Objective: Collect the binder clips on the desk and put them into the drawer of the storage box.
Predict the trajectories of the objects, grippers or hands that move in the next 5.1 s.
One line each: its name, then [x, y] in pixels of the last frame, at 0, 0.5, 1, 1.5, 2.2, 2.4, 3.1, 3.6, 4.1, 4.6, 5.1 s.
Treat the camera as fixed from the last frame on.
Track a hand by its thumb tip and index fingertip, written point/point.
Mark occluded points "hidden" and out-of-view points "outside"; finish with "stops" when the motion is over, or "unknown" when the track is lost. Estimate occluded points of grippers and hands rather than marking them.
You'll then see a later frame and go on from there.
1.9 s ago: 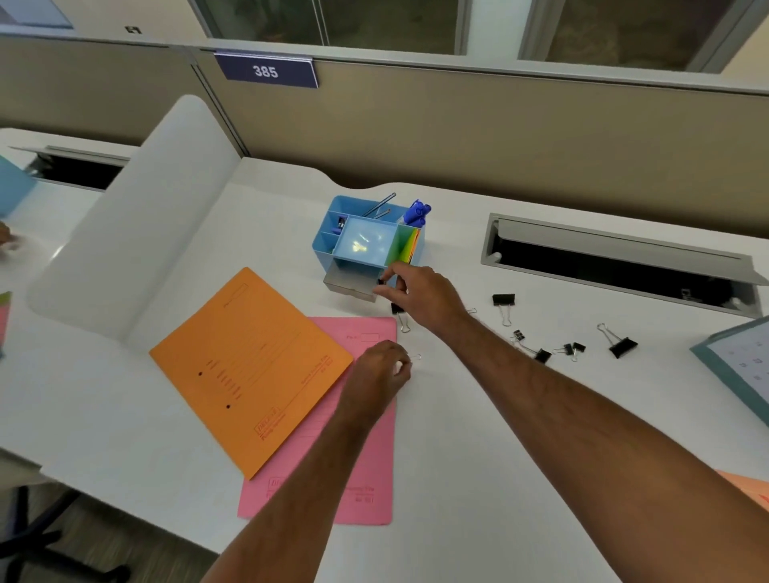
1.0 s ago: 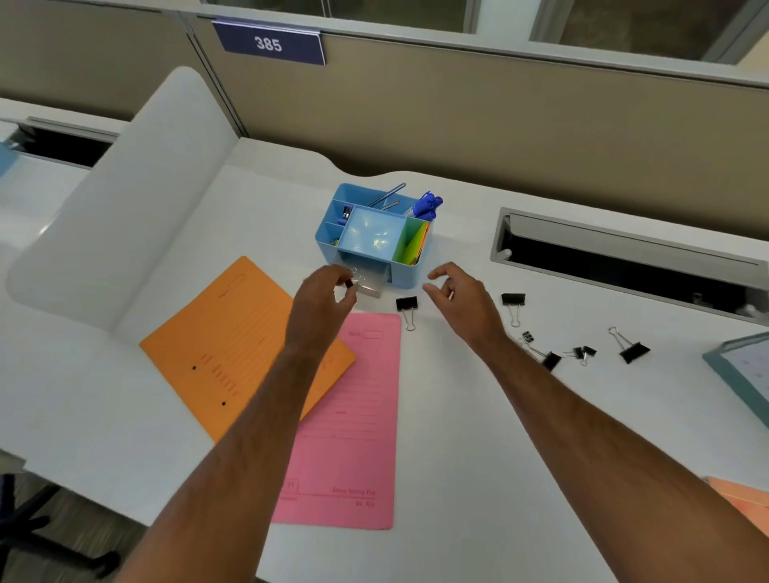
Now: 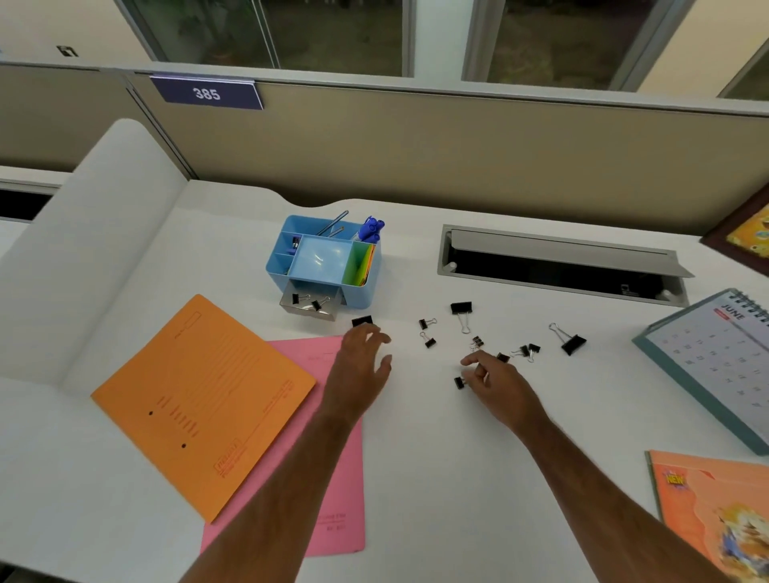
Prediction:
small black binder clip: [459, 382] [459, 380] [444, 364] [331, 303] [317, 276] [316, 279] [311, 291] stops
small black binder clip: [424, 323] [424, 323] [424, 323] [424, 323] [424, 323] [424, 323] [424, 323] [424, 324] [422, 339] [424, 335] [392, 300]
small black binder clip: [430, 343] [430, 343] [430, 343] [430, 343] [430, 343] [430, 343] [430, 343] [430, 343] [430, 343] [430, 343] [408, 355]
left hand: [387, 358]/[386, 340] [416, 389]/[403, 351] [418, 393]/[402, 354] [419, 392]/[402, 357] [418, 391]/[402, 355] [418, 391]/[402, 355] [418, 394]/[402, 353] [417, 395]/[402, 354] [418, 395]/[401, 353] [414, 373]/[405, 347] [417, 357]/[413, 351]
right hand: [466, 373]/[463, 368] [466, 386]/[458, 374] [447, 372]/[445, 365] [331, 307]/[331, 299] [317, 280]/[315, 271] [315, 284]/[310, 271] [450, 329]/[449, 329] [426, 329]/[423, 314] [425, 327]/[424, 328] [421, 340]/[424, 333] [391, 305]/[392, 298]

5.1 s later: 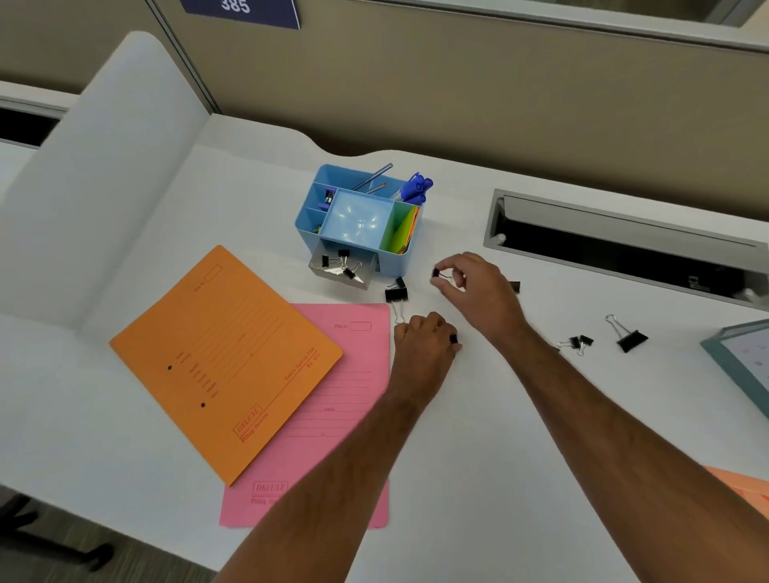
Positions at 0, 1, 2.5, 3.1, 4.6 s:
small black binder clip: [453, 339] [335, 255] hidden hidden hidden
small black binder clip: [400, 282] [401, 281] [438, 306] [423, 316] hidden
left hand: [456, 338]/[451, 330] [346, 264]/[336, 253] [387, 324]/[386, 308] [413, 320]/[410, 311] [404, 306]/[402, 293]
right hand: [435, 280]/[437, 271] [409, 280]/[408, 277] [445, 310]/[444, 309] [426, 326]/[430, 319] [539, 333]/[536, 325]

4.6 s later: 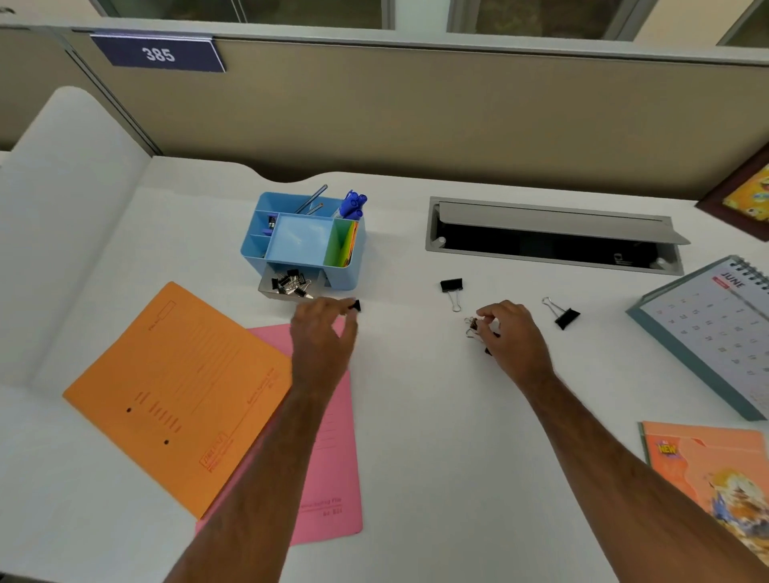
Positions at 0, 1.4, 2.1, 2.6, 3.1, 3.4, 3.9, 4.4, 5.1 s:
small black binder clip: [475, 325] [418, 329] [291, 276] [294, 275] hidden hidden hidden hidden hidden
small black binder clip: [527, 323] [527, 323] [527, 323] [527, 323] [527, 323] [527, 325] [530, 341] [530, 340] [339, 283]
left hand: [351, 315]/[349, 303] [418, 322]/[412, 321] [295, 278]/[288, 274] [294, 280]/[282, 274] [391, 336]/[382, 323] [413, 353]/[403, 329] [413, 355]/[403, 323] [414, 358]/[401, 323] [416, 361]/[401, 327]
right hand: [481, 322]/[479, 316] [420, 338]/[422, 330] [439, 345]/[437, 336] [463, 342]/[460, 332] [536, 342]/[528, 322] [530, 340]/[522, 318] [526, 347]/[532, 343] [520, 347]/[536, 346] [333, 290]/[345, 281]

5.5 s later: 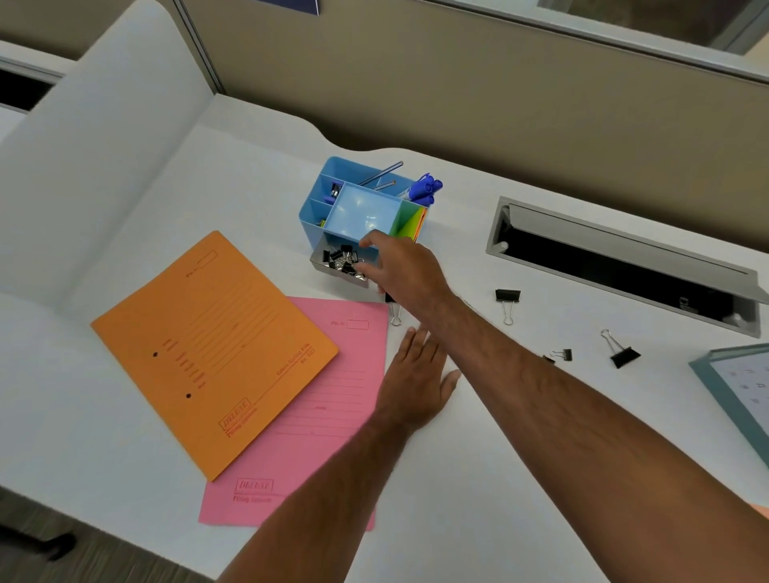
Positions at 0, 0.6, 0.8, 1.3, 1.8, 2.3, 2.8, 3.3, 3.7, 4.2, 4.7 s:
small black binder clip: [567, 355] [567, 355] [567, 355] [550, 351] [550, 347] [427, 287] hidden hidden hidden hidden hidden
clear plastic drawer: [342, 263] [342, 263] [342, 263] [342, 263] [342, 263] [342, 263] [342, 263] [342, 263] [342, 263] [346, 262] [352, 250]
left hand: [459, 368]/[448, 332] [456, 369]/[448, 326] [455, 369]/[448, 327] [456, 368]/[448, 326] [455, 369]/[448, 327] [457, 368]/[447, 328] [460, 361]/[449, 334] [433, 346]/[425, 316] [336, 288]/[324, 278] [308, 261]/[328, 265] [323, 234]/[344, 238]
right hand: [355, 262]/[365, 246] [540, 335]/[538, 318] [567, 358]/[568, 339] [562, 353]/[562, 348] [542, 348]/[555, 352] [419, 293]/[430, 289] [352, 256]/[361, 247] [381, 249]/[383, 245] [372, 227]/[364, 212] [377, 240]/[361, 223] [378, 240]/[361, 223]

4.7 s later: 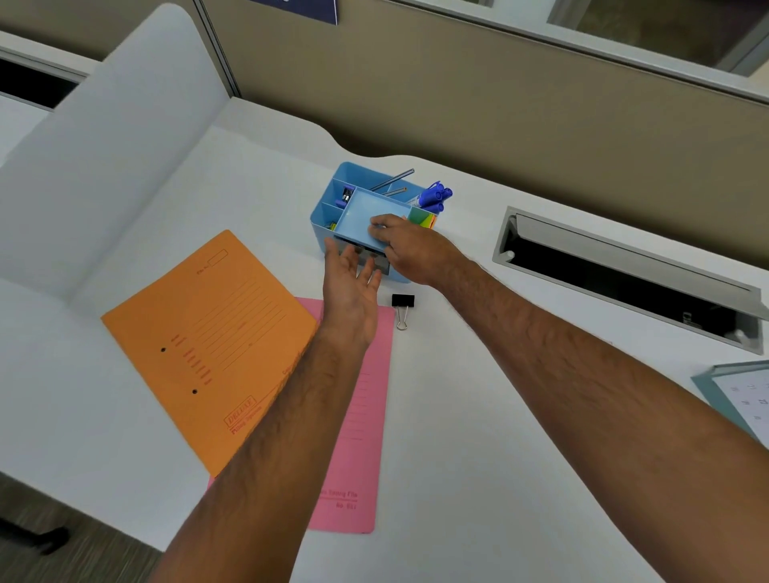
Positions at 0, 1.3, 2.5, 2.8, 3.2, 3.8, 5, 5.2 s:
clear plastic drawer: hidden [366, 257] [365, 253] [366, 252] [359, 263] [357, 267] stops
left hand: [335, 237]/[354, 242] [340, 249]/[357, 263] [356, 248]/[356, 258] [360, 247]/[360, 251] [365, 270]/[358, 272] [362, 281]/[346, 280] [408, 314]/[391, 296] [415, 305]/[392, 296]
right hand: [387, 245]/[371, 227] [381, 242]/[374, 221] [382, 243]/[372, 221] [381, 241]/[372, 221] [382, 241]/[372, 222] [383, 242]/[372, 224] [448, 361]/[460, 327] [447, 366]/[470, 327]

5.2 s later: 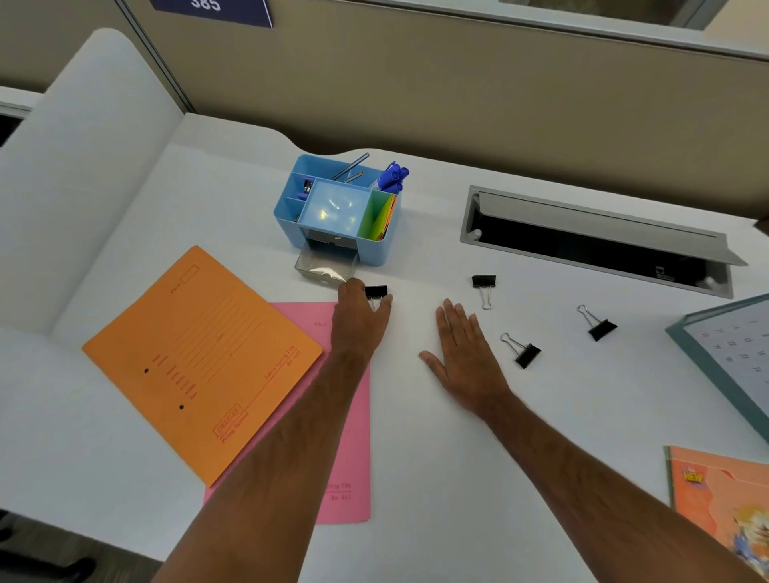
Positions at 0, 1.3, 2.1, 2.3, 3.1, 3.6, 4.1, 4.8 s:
large black binder clip: [376, 292] [347, 263] stops
large black binder clip: [483, 281] [483, 281] [483, 281] [484, 281] [340, 262] [322, 262] stops
left hand: [388, 294]/[365, 288] [334, 277]/[337, 249] [409, 334]/[401, 297] stops
right hand: [425, 350]/[443, 309] [423, 353]/[444, 311] [482, 290]/[493, 280] [466, 287]/[500, 271] [339, 277]/[337, 254] [324, 273]/[319, 251] [412, 294]/[411, 281] [511, 372]/[537, 346]

